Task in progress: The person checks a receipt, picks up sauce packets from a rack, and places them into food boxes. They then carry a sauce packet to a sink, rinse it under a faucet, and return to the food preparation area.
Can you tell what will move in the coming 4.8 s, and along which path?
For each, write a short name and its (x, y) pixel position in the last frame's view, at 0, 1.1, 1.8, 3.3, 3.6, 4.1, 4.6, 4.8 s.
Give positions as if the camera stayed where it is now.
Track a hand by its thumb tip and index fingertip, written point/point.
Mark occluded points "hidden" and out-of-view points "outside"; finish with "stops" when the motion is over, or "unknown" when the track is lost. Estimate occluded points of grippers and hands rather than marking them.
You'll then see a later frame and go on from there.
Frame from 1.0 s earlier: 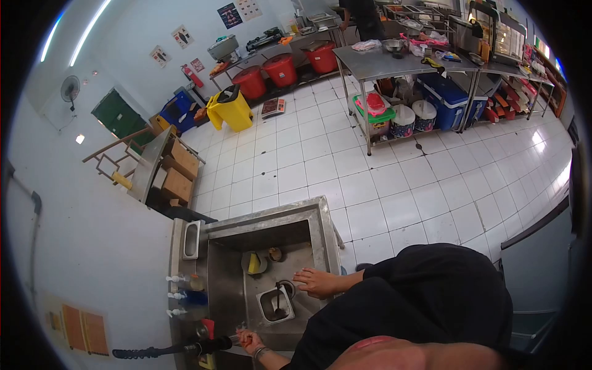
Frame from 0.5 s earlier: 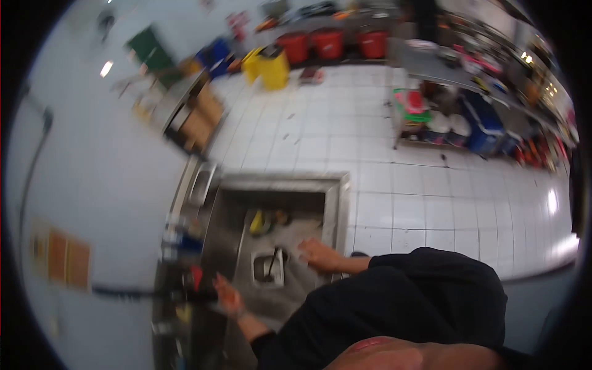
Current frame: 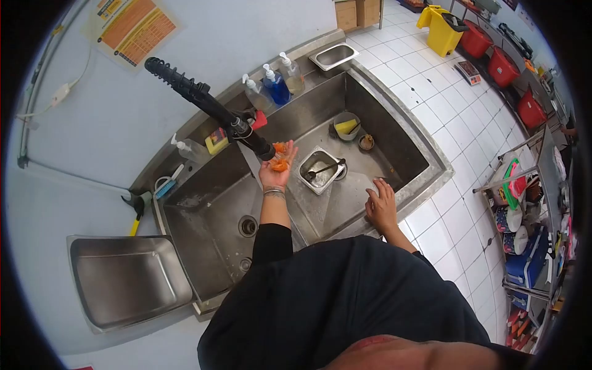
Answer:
left hand: (268, 152)/(277, 141) (267, 149)/(273, 148) (273, 155)/(278, 150) (270, 152)/(275, 153) (277, 159)/(278, 165) (260, 159)/(272, 145) (270, 152)/(270, 154) (249, 134)/(252, 138)

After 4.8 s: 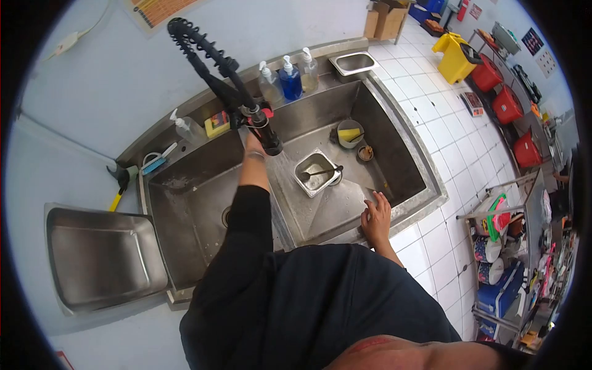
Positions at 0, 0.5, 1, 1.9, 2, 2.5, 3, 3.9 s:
orange sauce packets: (280, 159) (276, 156) hidden hidden hidden hidden (498, 356) hidden
left hand: (258, 122)/(261, 126) (284, 157)/(276, 163) (316, 123)/(315, 133) (414, 130)/(411, 137) (451, 113)/(448, 116) (489, 222)/(489, 220) (499, 358)/(497, 360) unknown
right hand: (368, 212)/(368, 202) (370, 214)/(371, 203) (421, 258)/(423, 248) (468, 305)/(469, 303) (464, 310)/(466, 309) (466, 327)/(466, 326) (464, 366)/(462, 366) outside

